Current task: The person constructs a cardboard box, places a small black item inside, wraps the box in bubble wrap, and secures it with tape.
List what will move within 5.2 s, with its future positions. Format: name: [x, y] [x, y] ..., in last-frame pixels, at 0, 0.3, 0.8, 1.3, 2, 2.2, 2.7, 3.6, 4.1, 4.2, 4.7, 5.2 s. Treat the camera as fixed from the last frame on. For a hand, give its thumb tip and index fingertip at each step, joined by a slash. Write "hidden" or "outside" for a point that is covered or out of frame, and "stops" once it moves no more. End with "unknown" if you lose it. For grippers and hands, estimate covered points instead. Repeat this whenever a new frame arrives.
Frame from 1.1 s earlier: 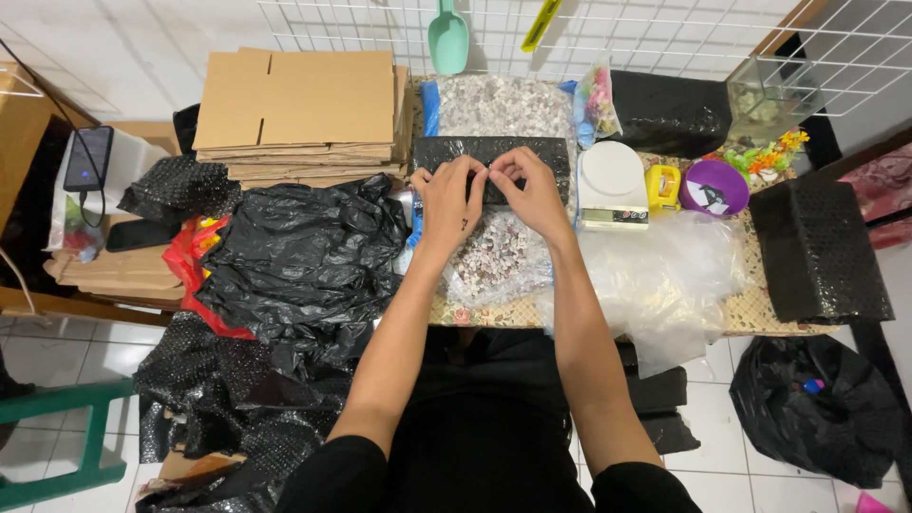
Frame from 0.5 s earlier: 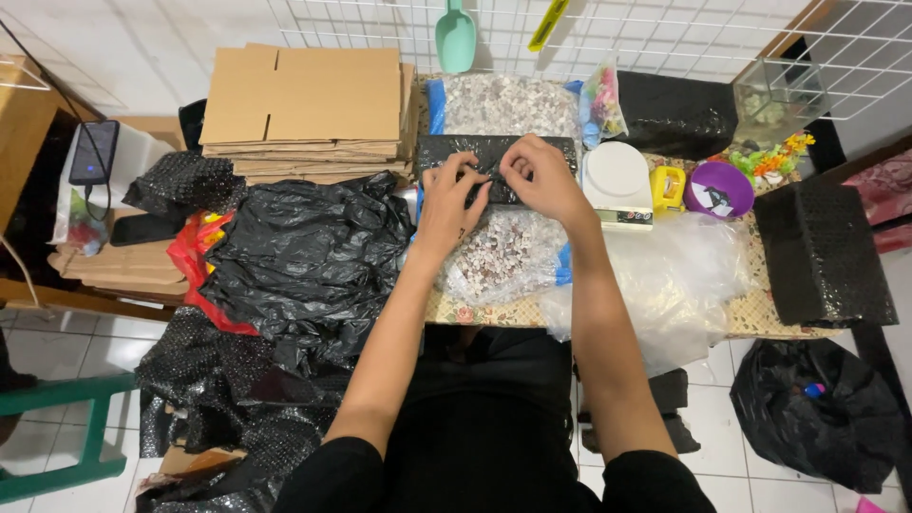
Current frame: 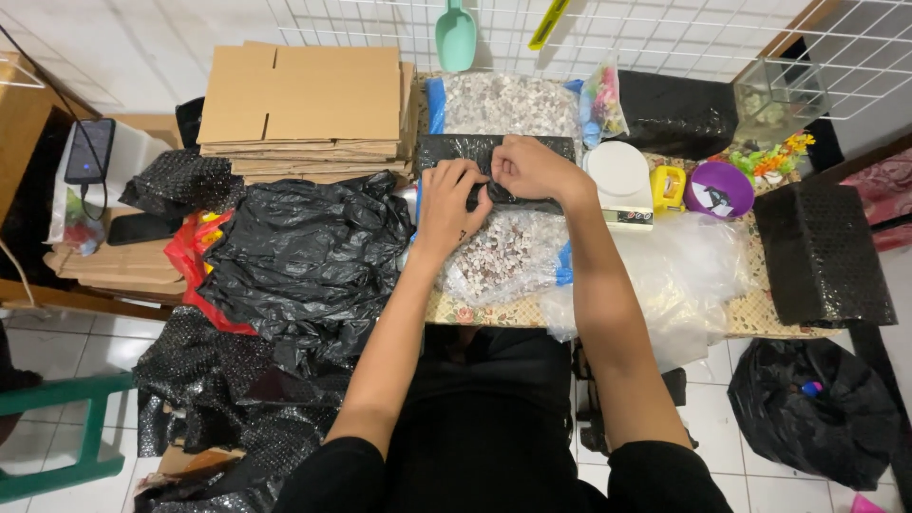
black bubble-wrapped box: [497, 168] [496, 168] [496, 169] [496, 169] [501, 172] [500, 171] [504, 171] [643, 200] [763, 253] [782, 256] [790, 264] [796, 265]
purple bowl: [718, 191] [718, 191] [718, 191] [718, 191] [718, 191] [718, 191] [718, 191] [718, 191] [718, 191] [718, 191] [721, 181] [737, 163]
left hand: [480, 189]/[485, 186] [480, 189]/[484, 186] [480, 190]/[482, 187] [480, 188]/[481, 188] [469, 204]/[454, 156] [462, 209]/[453, 143] [476, 204]/[454, 141] [588, 201]/[566, 155] [709, 198]/[701, 183] [700, 200]/[706, 197] [696, 211]/[709, 200] [720, 193]/[721, 193]
right hand: [502, 178]/[507, 179] [500, 177]/[506, 178] [491, 185]/[503, 180] [495, 182]/[500, 162] [581, 167]/[585, 152] [552, 192]/[588, 146] [540, 204]/[575, 151] [663, 233]/[698, 217] [799, 307]/[825, 309] [815, 320]/[833, 326] [799, 326]/[811, 356] [826, 302]/[830, 351]

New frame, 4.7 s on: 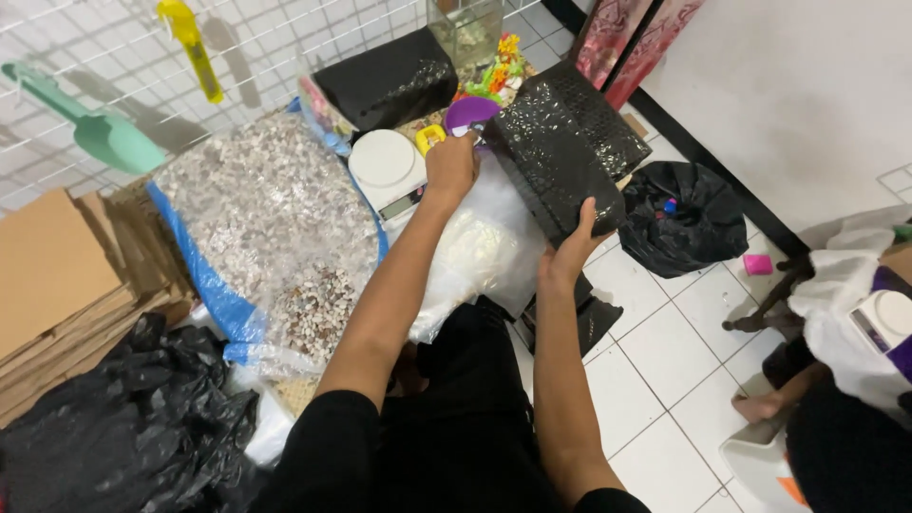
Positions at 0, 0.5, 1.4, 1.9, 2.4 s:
left hand: [472, 155]/[476, 140] [468, 137]/[471, 135] [463, 149]/[462, 144] [512, 195]/[506, 176] [504, 213]/[514, 202]
right hand: [588, 208]/[615, 221] [584, 184]/[620, 212] [523, 189]/[595, 163] [533, 205]/[561, 149] [535, 206]/[561, 148]

